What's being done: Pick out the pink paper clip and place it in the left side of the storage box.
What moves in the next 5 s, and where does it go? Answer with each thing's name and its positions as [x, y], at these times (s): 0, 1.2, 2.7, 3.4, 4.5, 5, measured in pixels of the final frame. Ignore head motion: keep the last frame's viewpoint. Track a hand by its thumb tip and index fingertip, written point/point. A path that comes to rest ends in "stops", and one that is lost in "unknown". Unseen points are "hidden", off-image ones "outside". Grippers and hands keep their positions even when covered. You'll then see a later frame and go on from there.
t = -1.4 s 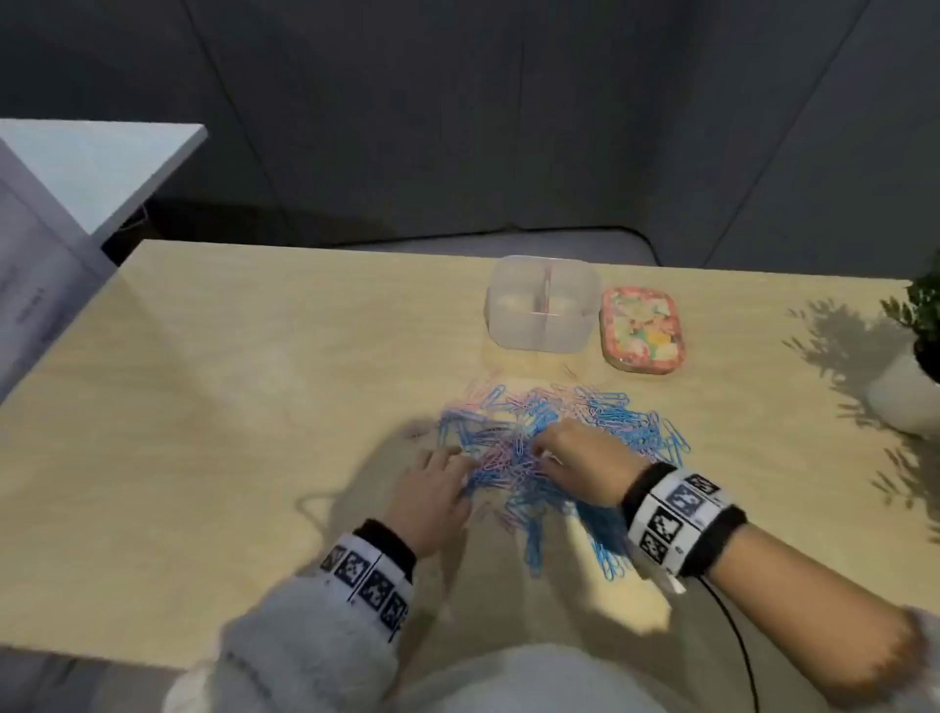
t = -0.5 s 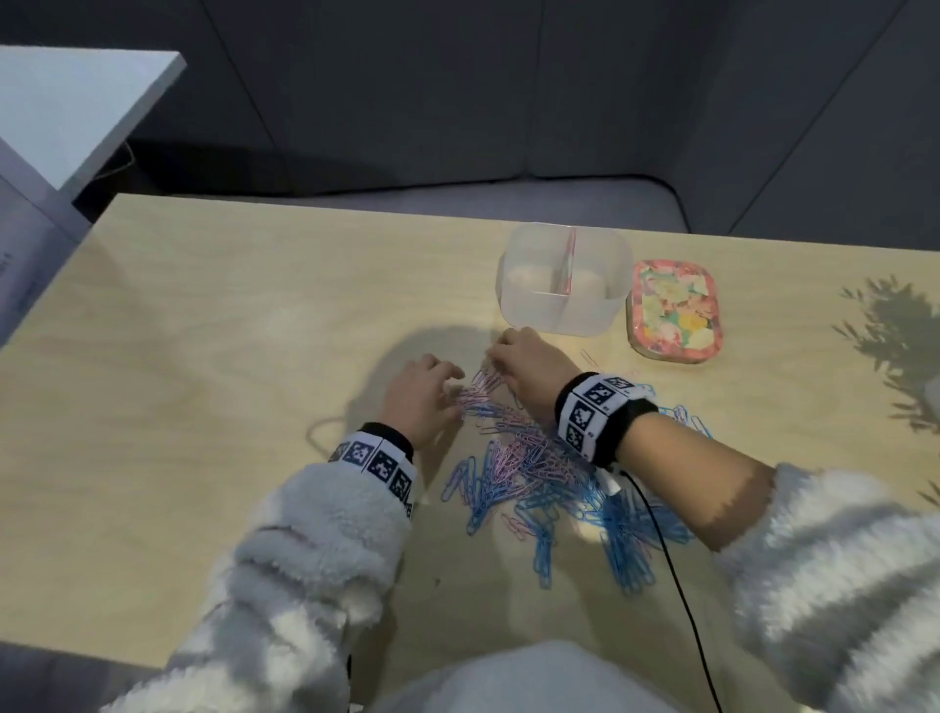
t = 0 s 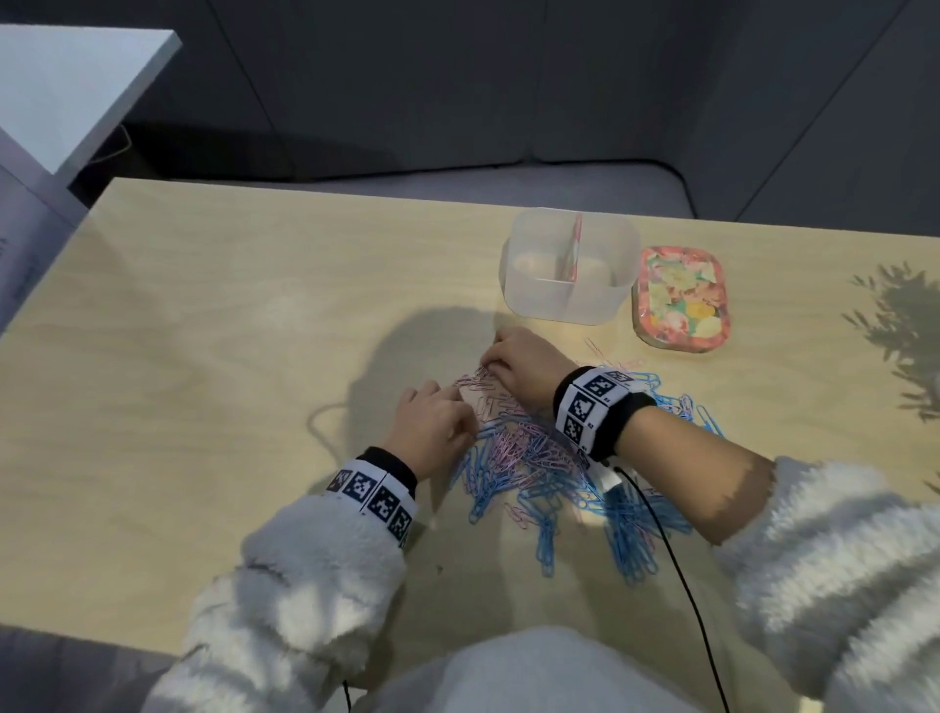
bunch of pink paper clips: [482, 376] [540, 257] hidden [543, 270] stops
left hand: [477, 422]/[477, 425] [468, 382]/[469, 382] [519, 246]/[530, 240] [433, 418]/[422, 400] [483, 412]/[462, 384] [481, 416]/[460, 374]
right hand: [488, 365]/[483, 365] [548, 233]/[540, 246] [564, 253]/[553, 255] [505, 328]/[500, 330] [551, 385]/[562, 392] [499, 419]/[504, 355]

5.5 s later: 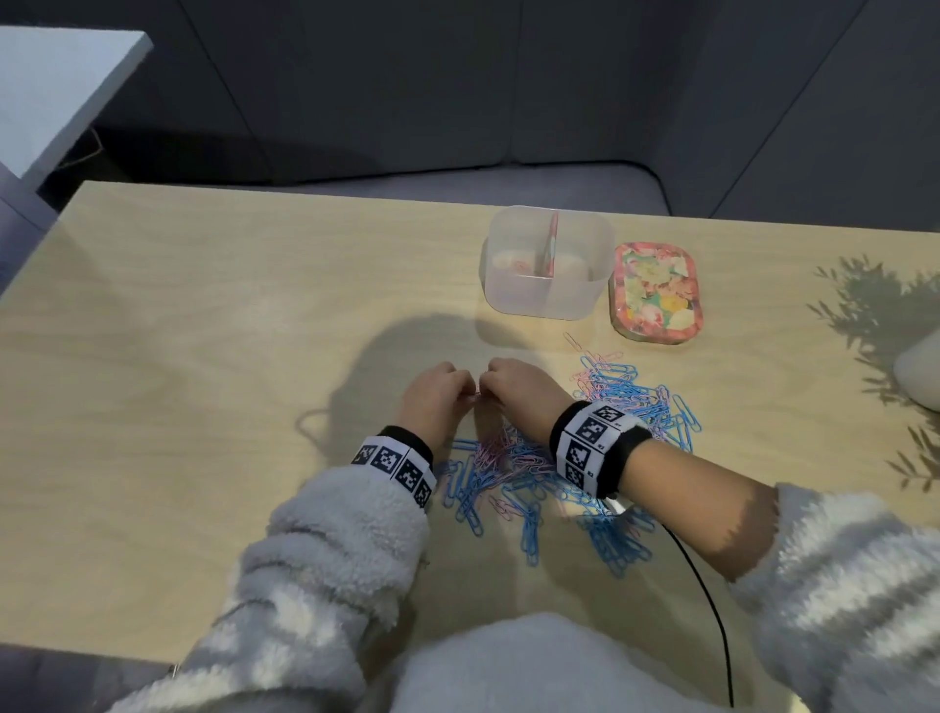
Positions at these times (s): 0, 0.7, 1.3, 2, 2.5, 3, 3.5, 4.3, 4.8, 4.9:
bunch of pink paper clips: [479, 390] [522, 226] [520, 245] [517, 266] [517, 266] [517, 266] [517, 266] hidden hidden hidden
bunch of pink paper clips: hidden hidden hidden hidden hidden [497, 446] [489, 454] [572, 285] [511, 263] [511, 263]
left hand: [475, 393]/[468, 392] [480, 326]/[484, 323] [523, 245]/[527, 250] [459, 418]/[446, 399] [457, 399]/[454, 395] [449, 408]/[450, 408] [448, 391]/[453, 390] [520, 237]/[522, 232] [428, 425]/[432, 418] [427, 456]/[424, 446]
right hand: [493, 393]/[487, 388] [525, 216]/[523, 230] [546, 272]/[530, 281] [507, 395]/[500, 392] [472, 404]/[460, 391] [512, 383]/[499, 385] [491, 446]/[483, 438] [560, 266]/[564, 269] [528, 239]/[512, 223] [501, 290]/[482, 289]

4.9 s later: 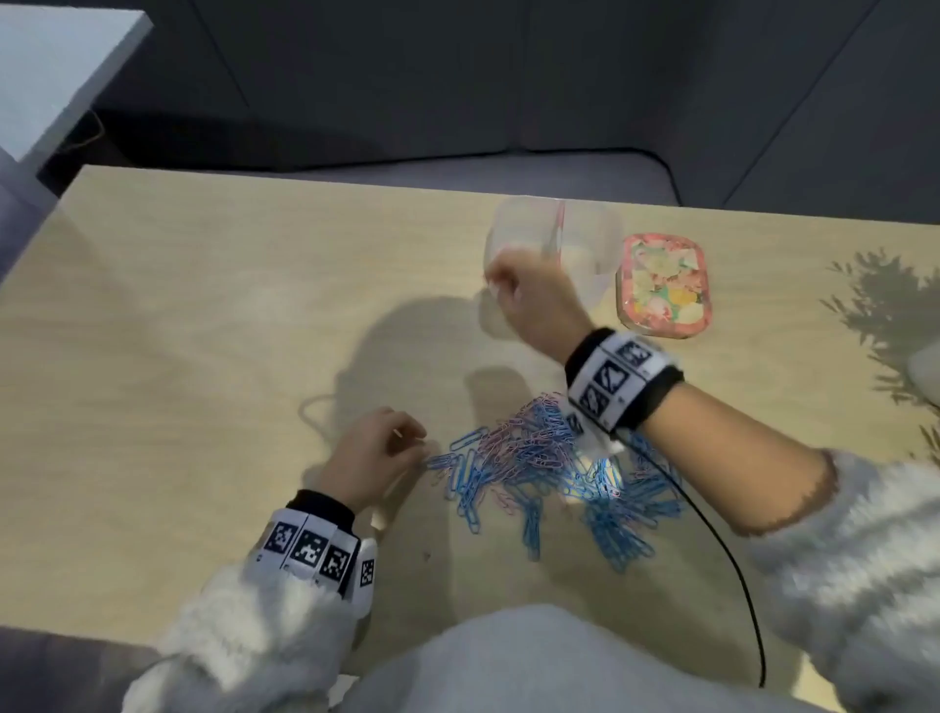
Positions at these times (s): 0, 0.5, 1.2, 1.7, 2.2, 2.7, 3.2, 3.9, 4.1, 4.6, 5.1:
bunch of pink paper clips: hidden hidden [502, 437] [487, 443] [542, 224] [533, 241] [525, 257] hidden hidden hidden hidden
blue paper clip: hidden [437, 455] [440, 426] hidden hidden hidden hidden hidden hidden hidden hidden
left hand: [428, 449]/[425, 440] [419, 459]/[419, 458] [448, 456]/[441, 448] [451, 444]/[451, 441] [473, 402]/[473, 399] [522, 247]/[528, 264] [563, 384]/[563, 377] [589, 369]/[584, 366] [572, 372]/[569, 367] [571, 336]/[572, 336] [569, 341]/[571, 337]
right hand: [505, 282]/[486, 281] [473, 395]/[465, 399] [509, 431]/[505, 413] [494, 445]/[496, 441] [542, 223]/[541, 234] [545, 224]/[537, 234] [619, 383]/[614, 376] [615, 361]/[611, 351] [613, 365]/[605, 366] [634, 365]/[626, 361] [622, 383]/[621, 391]

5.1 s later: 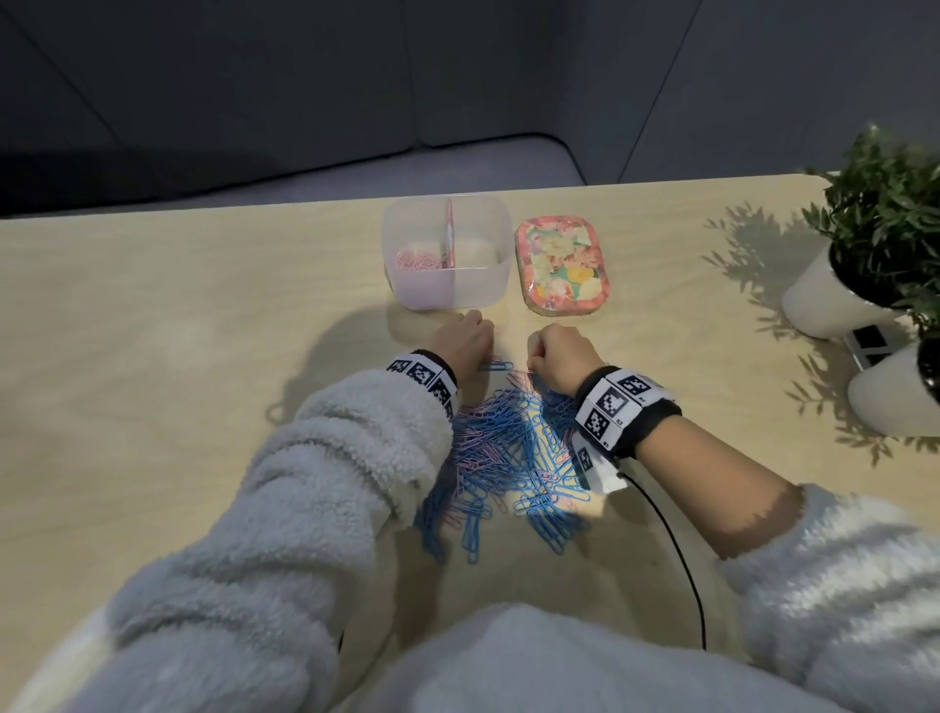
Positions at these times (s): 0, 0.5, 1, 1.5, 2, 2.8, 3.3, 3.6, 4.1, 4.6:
bunch of pink paper clips: hidden hidden hidden [546, 368] [507, 318] [441, 231] [432, 242] [426, 248] [418, 259] hidden
left hand: [481, 335]/[484, 330] [451, 338]/[465, 353] [471, 376]/[463, 369] [460, 333]/[462, 335] [488, 325]/[489, 332] [441, 350]/[430, 359] [423, 242]/[423, 239] [434, 251]/[440, 241] [445, 441]/[449, 441] [441, 403]/[440, 403]
right hand: [539, 367]/[538, 375] [502, 365]/[527, 372] [528, 353]/[532, 369] [537, 343]/[536, 350] [502, 379]/[516, 391] [437, 211]/[418, 212] [489, 221]/[469, 211] [497, 347]/[472, 353] [529, 396]/[515, 391] [473, 405]/[472, 404]

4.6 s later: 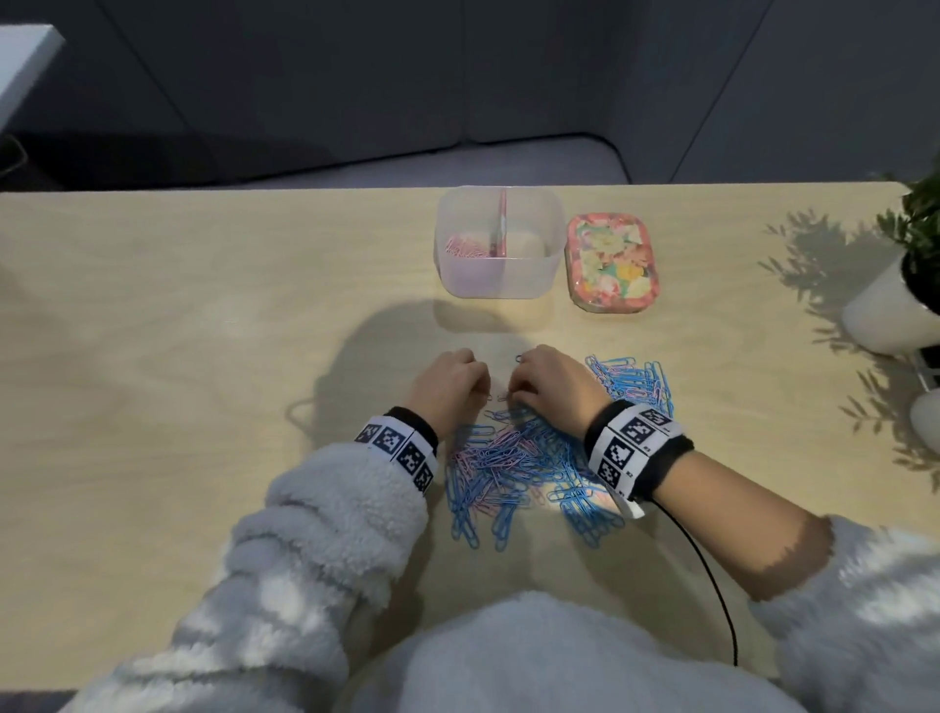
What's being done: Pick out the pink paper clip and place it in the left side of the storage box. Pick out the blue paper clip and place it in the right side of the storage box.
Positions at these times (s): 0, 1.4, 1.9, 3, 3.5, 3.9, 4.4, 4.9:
bunch of pink paper clips: hidden hidden [518, 393] hidden [490, 288] [464, 221] [468, 234] [471, 248]
left hand: [483, 390]/[481, 390] [479, 395]/[476, 392] [433, 395]/[431, 410] [445, 446]/[446, 443] [437, 450]/[434, 453] [436, 327]/[431, 332] [476, 235]/[480, 225] [476, 427]/[463, 419]
right hand: [513, 394]/[511, 394] [496, 432]/[489, 426] [517, 399]/[515, 396] [461, 453]/[462, 443] [486, 293]/[488, 300] [467, 200]/[455, 218] [550, 259]/[522, 250] [516, 492]/[506, 478]

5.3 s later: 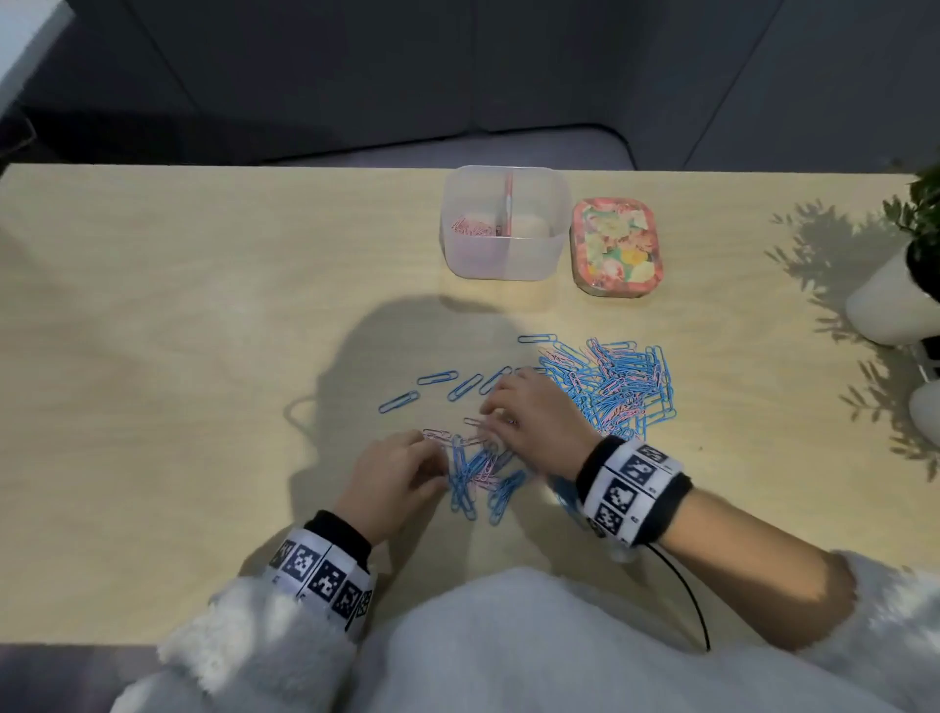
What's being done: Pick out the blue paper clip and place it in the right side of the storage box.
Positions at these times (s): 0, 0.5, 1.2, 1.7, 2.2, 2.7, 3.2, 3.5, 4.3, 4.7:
bunch of pink paper clips: hidden hidden hidden [483, 466] [511, 451] [539, 436] [568, 420] hidden hidden hidden
left hand: [449, 482]/[444, 474] [447, 431]/[443, 421] [385, 409]/[398, 410] [406, 469]/[406, 460] [422, 459]/[426, 447] [420, 415]/[417, 428] [471, 399]/[485, 412] [493, 419]/[483, 419] [471, 435]/[460, 431] [469, 439]/[460, 437]
right hand: [483, 423]/[484, 417] [474, 424]/[473, 421] [468, 471]/[457, 459] [484, 455]/[474, 450] [498, 460]/[498, 466] [496, 436]/[504, 440] [553, 399]/[543, 409] [498, 433]/[528, 451] [546, 402]/[549, 415] [554, 455]/[560, 467]

